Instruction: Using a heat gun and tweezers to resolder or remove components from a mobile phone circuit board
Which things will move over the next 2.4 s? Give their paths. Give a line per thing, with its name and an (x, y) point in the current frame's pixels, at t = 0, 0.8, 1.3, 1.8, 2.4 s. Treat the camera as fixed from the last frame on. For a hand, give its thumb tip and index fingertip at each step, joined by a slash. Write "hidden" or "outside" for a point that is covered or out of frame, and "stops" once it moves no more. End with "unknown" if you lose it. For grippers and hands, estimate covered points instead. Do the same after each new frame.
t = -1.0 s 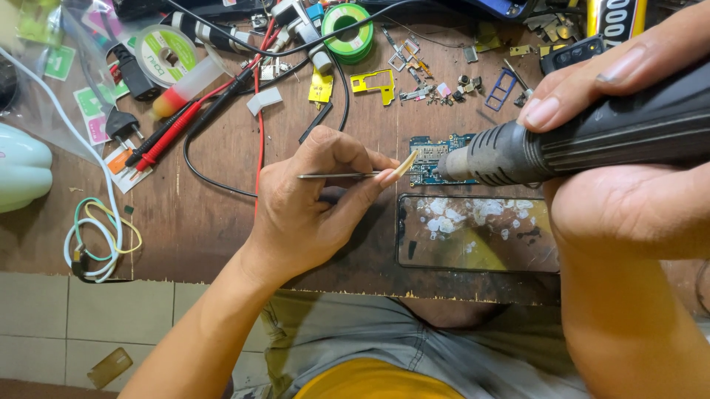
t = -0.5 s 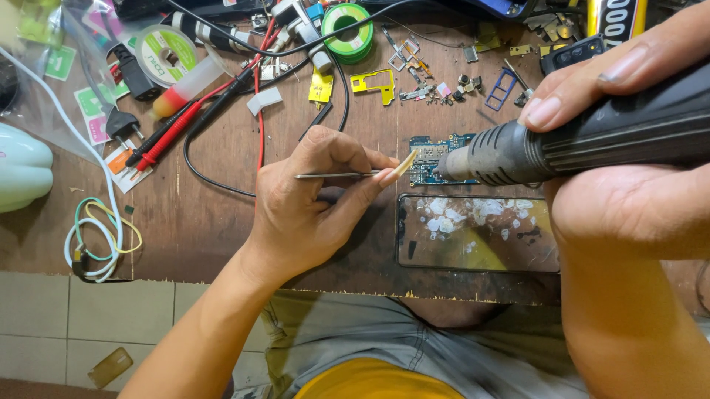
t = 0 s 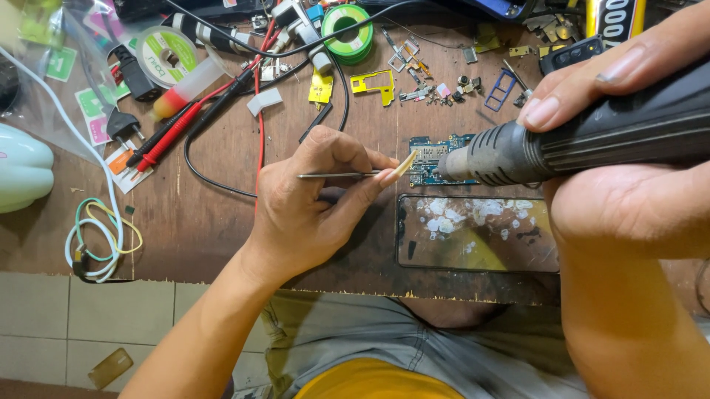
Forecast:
black hot air gun: (588, 135) (593, 133) (627, 127) outside (646, 138)
left hand: (386, 175)/(363, 168) (379, 167)/(351, 164) (382, 166)/(356, 157) (386, 170)/(364, 157) (397, 180)/(385, 160)
right hand: (684, 144)/(617, 93) outside/(627, 86) outside/(655, 76) outside outside

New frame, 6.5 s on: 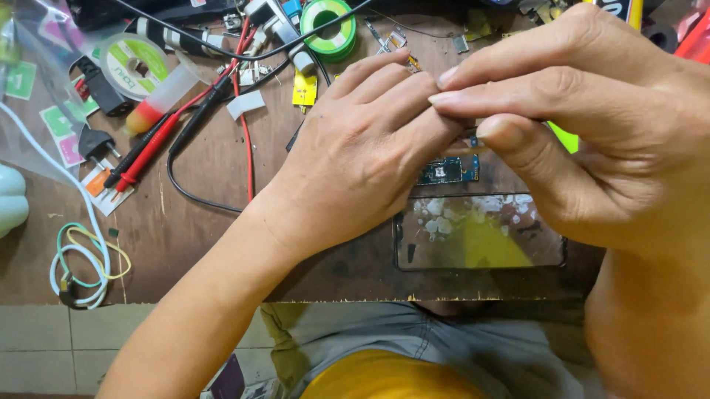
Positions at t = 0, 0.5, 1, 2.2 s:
metal tweezers: hidden (540, 131) (578, 112) (570, 103)
left hand: (459, 124)/(456, 119) (397, 96)/(420, 67) (399, 129)/(379, 123) (380, 143)/(367, 170)

